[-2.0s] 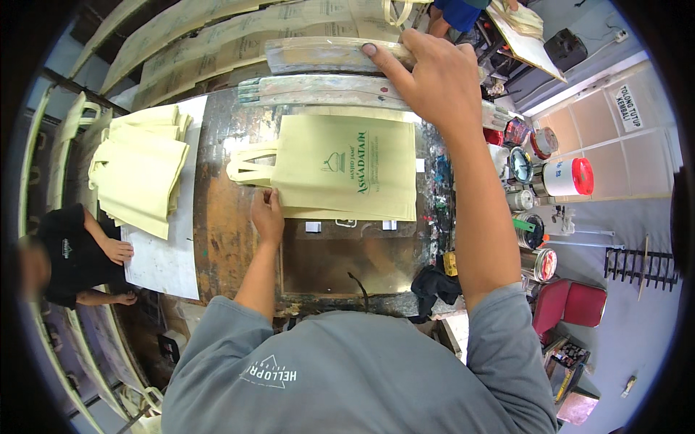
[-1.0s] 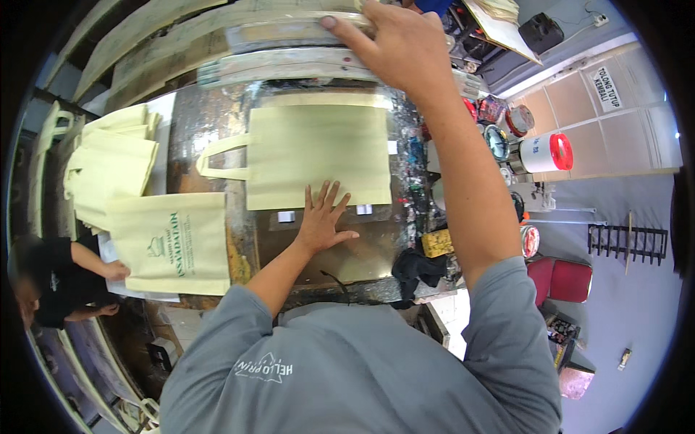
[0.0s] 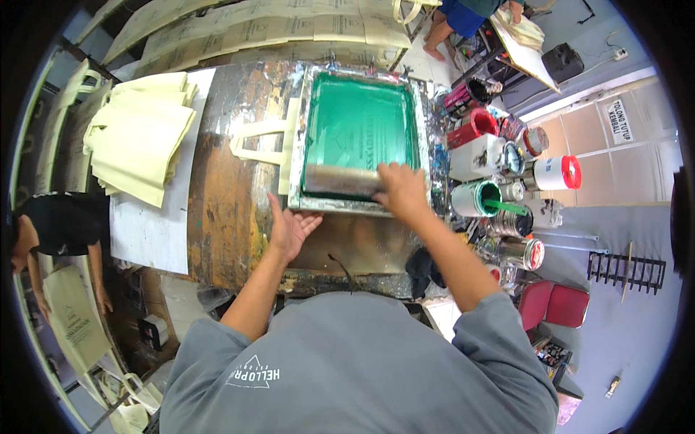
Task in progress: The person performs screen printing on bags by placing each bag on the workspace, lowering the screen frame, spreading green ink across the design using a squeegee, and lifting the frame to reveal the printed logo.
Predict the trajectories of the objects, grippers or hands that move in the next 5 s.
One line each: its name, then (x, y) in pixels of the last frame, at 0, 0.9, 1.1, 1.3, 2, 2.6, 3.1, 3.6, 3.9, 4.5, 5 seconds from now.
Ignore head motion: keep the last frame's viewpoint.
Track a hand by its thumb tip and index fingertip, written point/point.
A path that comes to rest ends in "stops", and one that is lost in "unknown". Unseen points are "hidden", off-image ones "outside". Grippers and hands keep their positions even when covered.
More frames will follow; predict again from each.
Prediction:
screen printing frame with green ink: (361, 141) (360, 141) (360, 141) (360, 141) (360, 141) (377, 112) (366, 66) (373, 70) (372, 76) (370, 82) (375, 65)
wooden squeegee: (361, 180) (358, 89) (352, 87) (360, 114) (357, 196) (381, 125) (372, 30) (379, 39) (387, 48) (383, 54) (388, 27)
pale yellow tote bag: (342, 150) (342, 150) (342, 150) (342, 150) (342, 150) (342, 150) (351, 143) (246, 227) (209, 262) (117, 320) (117, 320)
pale yellow tote bag: hidden hidden hidden hidden hidden hidden hidden hidden hidden (140, 142) (172, 135)
left hand: (267, 193)/(304, 198) (333, 133)/(315, 128) (357, 91)/(336, 72) (354, 118)/(329, 109) (328, 215)/(305, 178) (296, 154)/(271, 128) (292, 175)/(281, 170) (180, 248)/(172, 238) (153, 216)/(137, 214) (182, 146)/(180, 146) (217, 113)/(214, 112)
right hand: (379, 195)/(383, 173) (374, 103)/(375, 84) (371, 106)/(369, 88) (373, 126)/(372, 108) (372, 204)/(366, 189) (386, 138)/(407, 121) (400, 34)/(428, 39) (416, 41)/(435, 40) (416, 51)/(434, 49) (412, 61)/(435, 59) (408, 32)/(436, 39)

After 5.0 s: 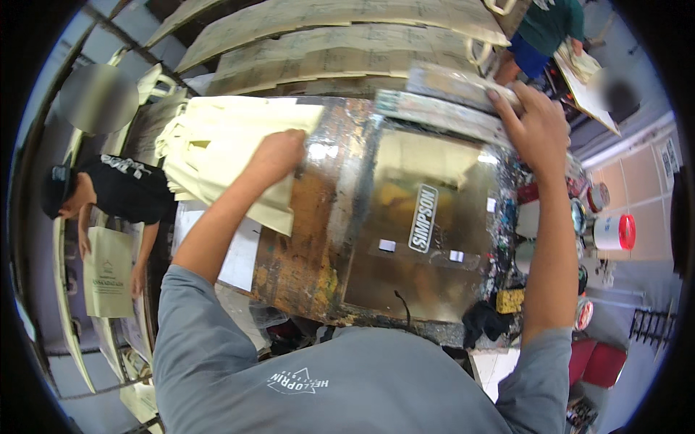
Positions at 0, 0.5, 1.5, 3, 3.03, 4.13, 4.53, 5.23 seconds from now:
screen printing frame with green ink: (456, 119) (464, 137) (452, 125) (430, 195) stops
wooden squeegee: (472, 87) (480, 102) (466, 95) (437, 160) (436, 155) (439, 156) (432, 203) (428, 244)
pale yellow tote bag: (252, 163) (402, 191) (421, 201) stops
left hand: (300, 148)/(296, 147) (461, 177)/(460, 174) (443, 187)/(444, 147) (340, 240)/(367, 246) (339, 240)/(367, 247) (426, 160)/(408, 150) (421, 209)/(403, 198) (375, 258)/(361, 230)
right hand: (492, 95)/(515, 100) (483, 100)/(510, 109) (485, 93)/(512, 112) (449, 173)/(449, 160) (449, 168)/(448, 153) (452, 160)/(449, 151) (446, 216)/(445, 199) (447, 253)/(442, 234)

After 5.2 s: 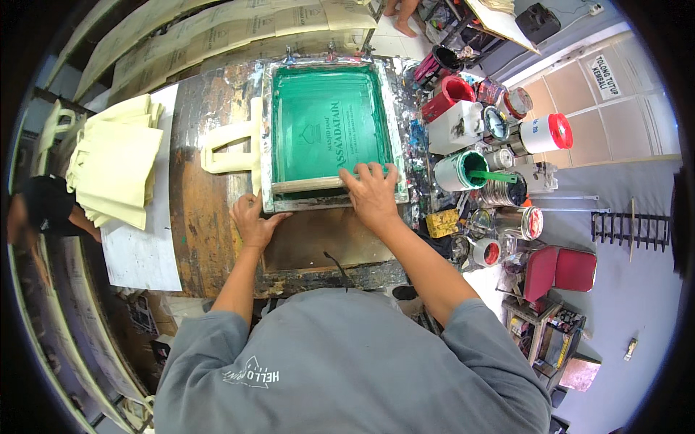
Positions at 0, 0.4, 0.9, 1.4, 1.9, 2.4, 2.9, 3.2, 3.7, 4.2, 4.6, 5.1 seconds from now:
screen printing frame with green ink: (330, 132) (324, 86) (334, 50) (348, 71) (337, 57) (329, 103) (330, 125) (327, 136) (328, 132) (328, 132) (328, 132) (330, 103)
wooden squeegee: (331, 184) (317, 40) (331, 6) (342, 30) (335, 4) (329, 114) (335, 180) (328, 110) (324, 79) (328, 141) (332, 175) (331, 136)
pale yellow tote bag: (317, 143) (317, 143) (315, 125) (157, 169) (197, 129) (197, 129) (197, 129) (197, 129) hidden hidden hidden hidden
pale yellow tote bag: hidden hidden (328, 133) (328, 133) (328, 136) (316, 142) stops
left hand: (285, 214)/(262, 190) (268, 182)/(240, 177) (233, 134)/(226, 138) (110, 186)/(87, 209) (363, 208)/(352, 166) (193, 168)/(263, 136) (248, 197)/(285, 196) (248, 200)/(285, 205) (315, 82)/(293, 69) (317, 149)/(292, 142) (310, 196)/(285, 166) (265, 167)/(238, 141)
right hand: (355, 189)/(343, 170) (332, 43)/(366, 27) (340, 3)/(376, 2) (344, 26)/(384, 24) outside/(369, 7) (362, 127)/(364, 91) (356, 187)/(349, 169) (346, 118)/(340, 105) (343, 89)/(337, 72) (348, 151)/(342, 134) (349, 184)/(346, 170) (337, 144)/(367, 126)

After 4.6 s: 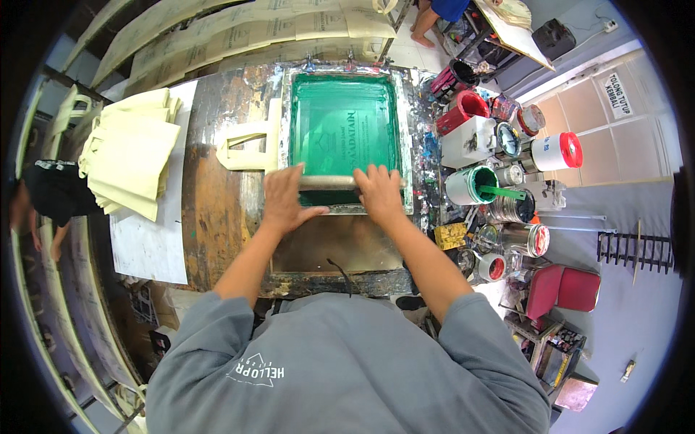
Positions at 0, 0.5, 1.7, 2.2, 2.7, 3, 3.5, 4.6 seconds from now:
screen printing frame with green ink: (345, 139) (349, 111) (346, 77) (359, 74) (356, 107) (345, 131) (343, 138) (345, 140)
wooden squeegee: (345, 182) (348, 144) (334, 40) (356, 35) (350, 77) (348, 151) (346, 123) (347, 143)
pale yellow tote bag: (331, 148) (331, 148) (140, 191) (158, 154) (158, 154) (158, 154) (158, 154) hidden
pale yellow tote bag: hidden hidden (310, 144) (342, 142) (336, 146) stops
left hand: (323, 202)/(300, 170) (281, 170)/(255, 142) (68, 209)/(67, 215) (376, 221)/(367, 179) (228, 132)/(263, 118) (245, 192)/(289, 193) (256, 199)/(292, 205) (338, 151)/(311, 144)
right hand: (362, 193)/(360, 178) (353, 153)/(383, 137) (349, 40)/(390, 44) (357, 34)/(401, 41) (363, 88)/(395, 72) (372, 167)/(374, 138) (361, 131)/(358, 120) (363, 151)/(357, 138)

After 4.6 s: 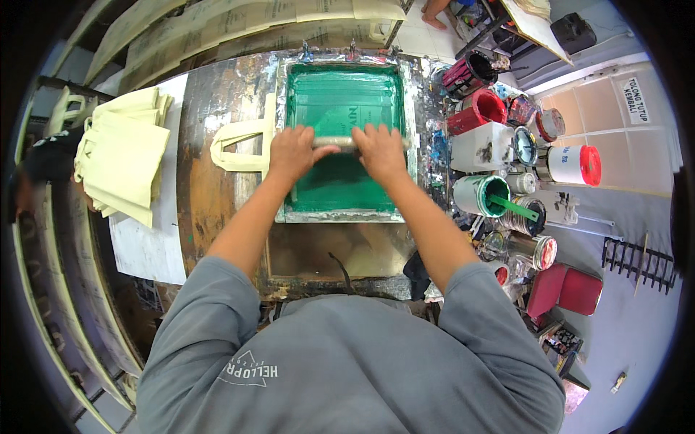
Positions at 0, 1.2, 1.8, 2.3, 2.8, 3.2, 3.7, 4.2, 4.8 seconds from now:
screen printing frame with green ink: (344, 138) (343, 88) (349, 64) (362, 77) (352, 63) (348, 89) (346, 133) stops
wooden squeegee: (345, 142) (335, 46) (348, 26) (359, 44) (345, 30) (348, 53) (348, 184) (345, 103) (340, 73)
pale yellow tote bag: (329, 149) (329, 149) (310, 156) (150, 181) (124, 209) (124, 209) (124, 209) hidden hidden
pale yellow tote bag: hidden hidden (324, 179) (324, 179) (337, 150) (331, 148) stops
left hand: (335, 151)/(306, 144) (278, 172)/(247, 161) (212, 120)/(210, 112) (164, 178)/(151, 165) (373, 242)/(366, 195) (304, 201)/(292, 141) (252, 202)/(292, 198) (261, 207)/(293, 212) (332, 71)/(304, 72)
right hand: (363, 150)/(357, 136) (340, 57)/(400, 56) (349, 30)/(404, 36) (356, 45)/(409, 45) (338, 19)/(399, 27) (349, 69)/(402, 62) (370, 195)/(365, 171) (361, 111)/(358, 95) (360, 83)/(356, 66)

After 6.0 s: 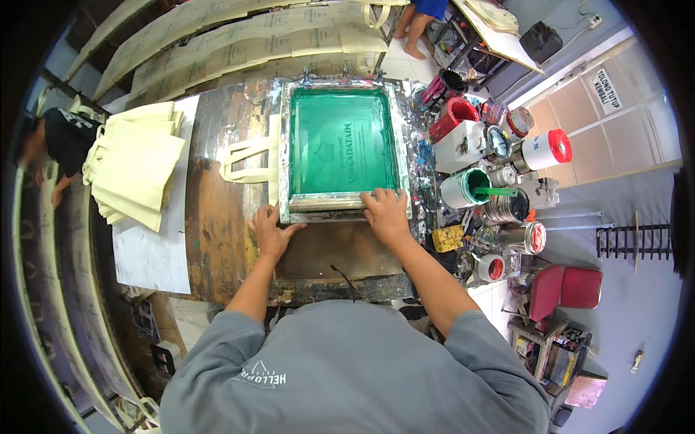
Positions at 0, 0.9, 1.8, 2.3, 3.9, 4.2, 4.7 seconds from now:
screen printing frame with green ink: (343, 149) (331, 74) (341, 93) (338, 87) (341, 91) (344, 94) (338, 99)
wooden squeegee: (345, 201) (332, 38) (343, 64) (340, 45) (334, 57) (338, 65) (336, 65)
pale yellow tote bag: (329, 159) (306, 142) (94, 186) (94, 186) (94, 186) hidden hidden
bunch of pale yellow tote bags: hidden hidden hidden (266, 161) (326, 156) stops
left hand: (302, 225)/(278, 205) (246, 153)/(242, 141) (170, 174)/(166, 169) (319, 134)/(316, 132) (350, 191)/(331, 154) (287, 215)/(267, 175) (280, 212)/(267, 176)
right hand: (367, 213)/(365, 195) (363, 30)/(401, 39) (374, 58)/(401, 57) (356, 40)/(391, 44) (365, 58)/(395, 59) (361, 67)/(390, 59) (359, 66)/(389, 58)

